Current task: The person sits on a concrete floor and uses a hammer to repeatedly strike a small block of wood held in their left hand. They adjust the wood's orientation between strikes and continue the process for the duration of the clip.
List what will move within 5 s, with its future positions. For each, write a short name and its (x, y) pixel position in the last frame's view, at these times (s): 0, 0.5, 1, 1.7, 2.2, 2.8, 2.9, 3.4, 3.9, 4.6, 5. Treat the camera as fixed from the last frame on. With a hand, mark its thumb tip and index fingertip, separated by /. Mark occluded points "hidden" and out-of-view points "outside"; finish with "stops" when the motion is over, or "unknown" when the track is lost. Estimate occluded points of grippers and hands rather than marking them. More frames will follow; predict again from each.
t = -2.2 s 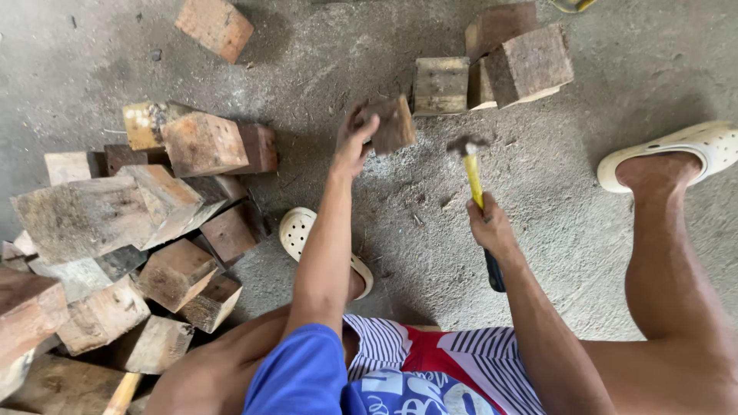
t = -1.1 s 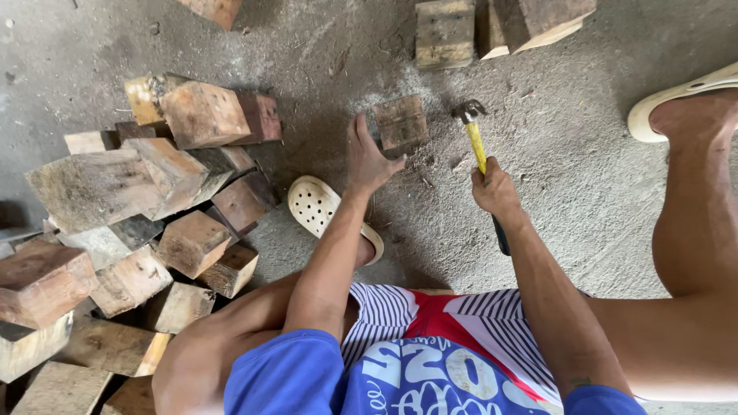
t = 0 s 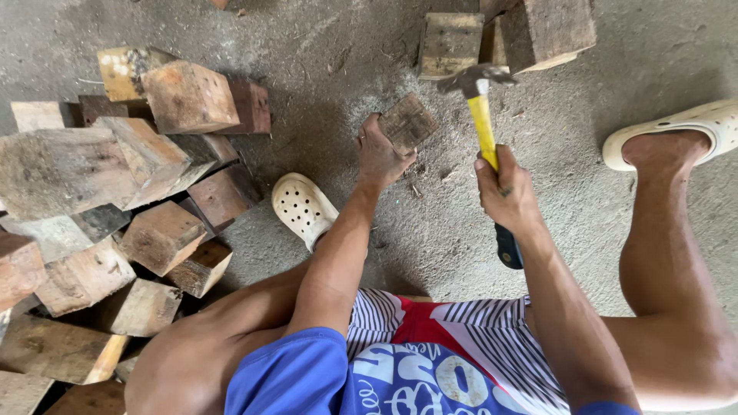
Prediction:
claw hammer with yellow and black handle: (490, 156) (489, 157) (484, 160) (529, 140) (513, 163) (459, 173) (468, 168) (480, 147) (517, 131) (480, 175) (483, 172)
left hand: (418, 158)/(379, 114) (419, 158)/(382, 114) (420, 154)/(384, 112) (422, 156)/(386, 111) (422, 157)/(388, 111) (414, 163)/(385, 111) (413, 164)/(385, 113) (417, 160)/(393, 114) (418, 165)/(394, 114) (411, 151)/(391, 107) (411, 155)/(393, 107)
right hand: (481, 162)/(482, 169) (480, 172)/(481, 168) (476, 176)/(477, 175) (497, 156)/(501, 154) (491, 182)/(488, 178) (463, 179)/(467, 173) (465, 178)/(473, 175) (475, 154)/(490, 147) (507, 139)/(514, 134) (480, 168)/(476, 174) (487, 165)/(479, 170)

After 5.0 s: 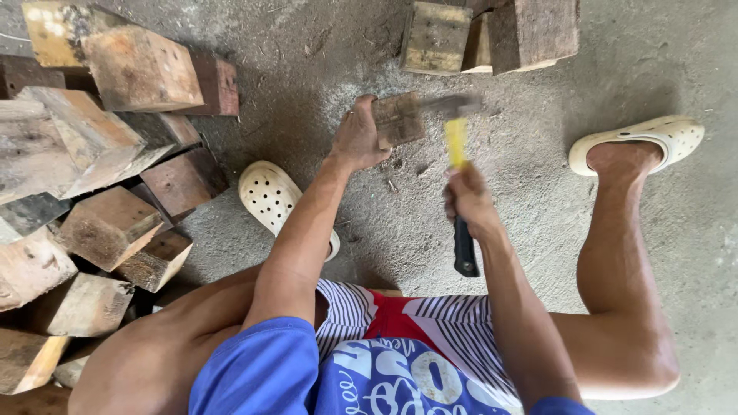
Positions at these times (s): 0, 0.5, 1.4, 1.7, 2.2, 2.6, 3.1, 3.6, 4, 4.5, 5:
claw hammer with yellow and black handle: (459, 171) (461, 173) (459, 174) (450, 181) (411, 169) (406, 164) (418, 148) (436, 184) (466, 175) (486, 149) (439, 175)
small weathered brown wood block: (398, 119) (400, 122) (400, 119) (375, 124) (367, 130) (365, 130) (363, 128) (372, 121) (363, 133) stops
left hand: (387, 149)/(371, 98) (388, 151)/(373, 97) (387, 151)/(373, 95) (379, 140)/(375, 95) (365, 140)/(359, 99) (367, 147)/(356, 98) (365, 143)/(357, 102) (379, 155)/(345, 97) (368, 164)/(334, 116) (370, 164)/(342, 117) (371, 164)/(344, 113)
right hand: (463, 164)/(455, 169) (455, 168)/(453, 173) (448, 176)/(448, 179) (441, 184)/(446, 175) (410, 172)/(409, 163) (406, 167)/(405, 165) (419, 152)/(420, 150) (429, 184)/(428, 186) (464, 176)/(453, 180) (470, 148)/(459, 158) (422, 180)/(424, 167)

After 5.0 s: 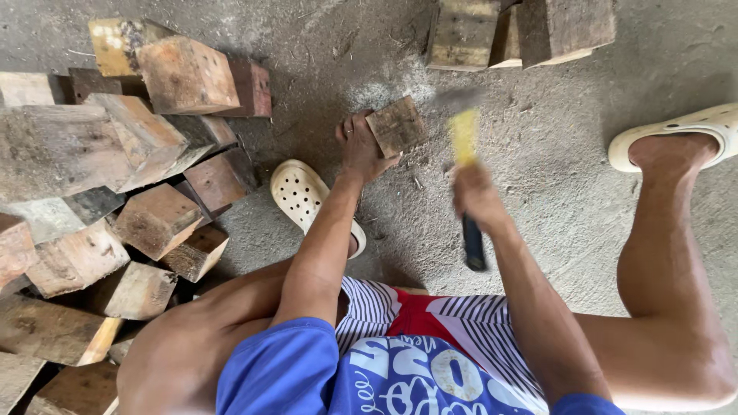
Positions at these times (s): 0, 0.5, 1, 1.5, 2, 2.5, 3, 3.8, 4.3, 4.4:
claw hammer with yellow and black handle: (467, 171) (494, 167) (432, 169) (439, 173) (477, 185) (492, 172) (539, 147) (473, 182) (454, 143) (456, 136)
left hand: (401, 160)/(374, 111) (397, 151)/(385, 102) (382, 152)/(387, 100) (385, 157)/(381, 103) (400, 168)/(374, 117) (401, 165)/(376, 116) (399, 169)/(377, 114) (392, 157)/(389, 104) (379, 148)/(383, 103) (382, 148)/(384, 103)
right hand: (450, 175)/(452, 162) (481, 172)/(481, 175) (429, 173)/(434, 173) (435, 178)/(437, 179) (472, 176)/(464, 183) (490, 166)/(479, 176) (536, 143)/(521, 155) (464, 182)/(463, 184) (451, 149)/(450, 153) (450, 149)/(451, 151)

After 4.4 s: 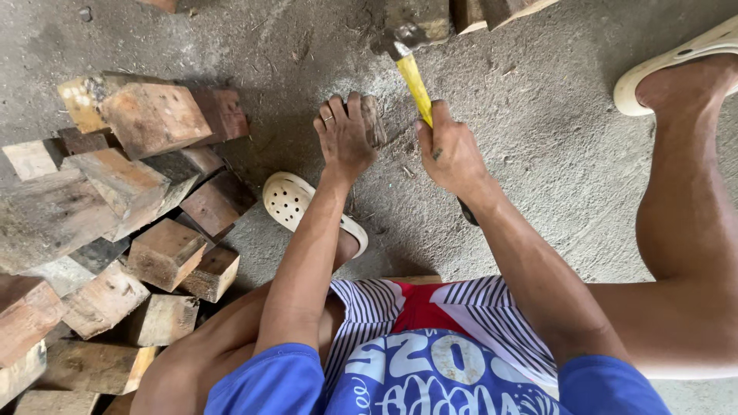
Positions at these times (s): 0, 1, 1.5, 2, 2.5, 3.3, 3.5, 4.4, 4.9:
claw hammer with yellow and black handle: (428, 118) (432, 159) (470, 154) (461, 158) (476, 151) (531, 123) (449, 168) (465, 162) (439, 154)
small weathered brown wood block: (369, 122) (367, 123) (381, 126) (390, 120) (389, 117) (392, 116) (394, 118) (386, 118) (376, 118)
left hand: (364, 142)/(354, 96) (375, 151)/(355, 97) (390, 160)/(352, 114) (397, 157)/(359, 108) (397, 152)/(360, 106) (397, 146)/(364, 109) (396, 148)/(364, 104) (397, 140)/(376, 92) (388, 146)/(363, 95)
right hand: (423, 134)/(427, 134) (431, 167)/(433, 165) (459, 160)/(463, 161) (452, 162)/(463, 161) (469, 142)/(459, 152) (513, 129)/(498, 143) (439, 160)/(439, 173) (454, 166)/(457, 167) (435, 155)/(436, 153)

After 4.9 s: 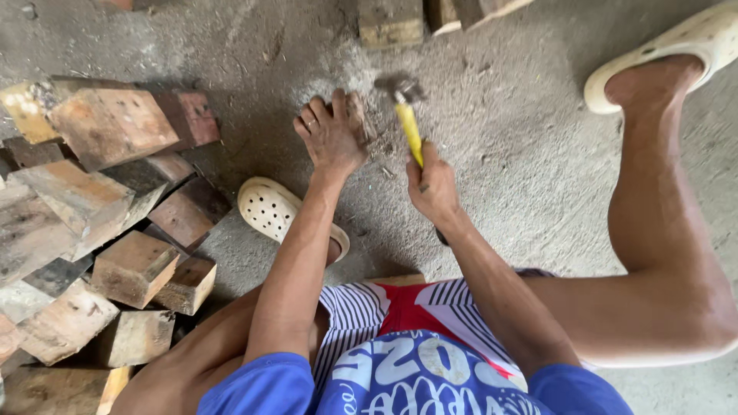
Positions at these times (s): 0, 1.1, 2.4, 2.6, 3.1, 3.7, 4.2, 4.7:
claw hammer with yellow and black handle: (417, 156) (464, 163) (432, 168) (470, 150) (410, 139) (451, 141) (440, 123) (460, 162)
small weathered brown wood block: (353, 120) (368, 132) (380, 118) (379, 117) (381, 121) stops
left hand: (365, 149)/(339, 96) (376, 159)/(336, 112) (385, 153)/(349, 106) (385, 155)/(343, 100) (395, 152)/(352, 100) (400, 153)/(361, 101) (396, 152)/(357, 104) (388, 147)/(357, 107)
right hand: (414, 158)/(415, 155) (461, 150)/(451, 160) (425, 168)/(419, 170) (451, 175)/(468, 124) (424, 168)/(396, 127) (461, 166)/(440, 126) (463, 142)/(429, 111) (457, 175)/(455, 149)

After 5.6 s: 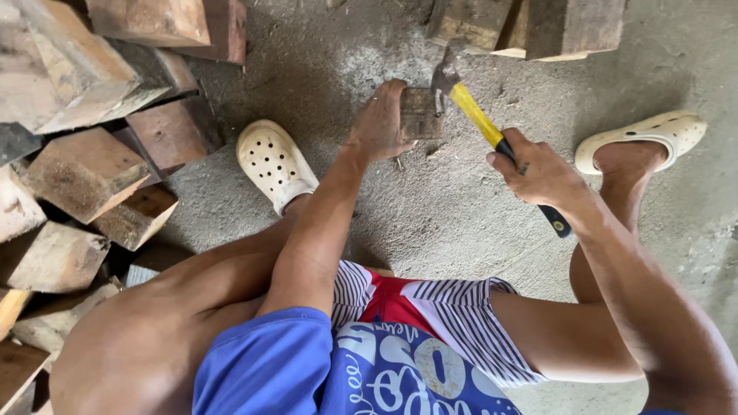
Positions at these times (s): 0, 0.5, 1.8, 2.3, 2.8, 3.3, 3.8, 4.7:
claw hammer with yellow and black handle: (496, 138) (509, 141) (531, 100) (522, 140) (494, 167) (490, 168) (478, 179) (520, 133)
small weathered brown wood block: (419, 113) (420, 116) (427, 117) (425, 113) (429, 115) (426, 118) (430, 114) (429, 124)
left hand: (412, 141)/(406, 85) (414, 149)/(407, 85) (417, 138)/(422, 80) (415, 148)/(418, 79) (413, 148)/(420, 81) (413, 147)/(422, 81) (415, 143)/(418, 79) (413, 144)/(422, 86)
right hand: (488, 158)/(498, 159) (516, 165)/(515, 149) (526, 88)/(543, 97) (524, 156)/(536, 147) (496, 201)/(496, 169) (510, 191)/(502, 161) (480, 203)/(482, 168) (523, 134)/(527, 141)

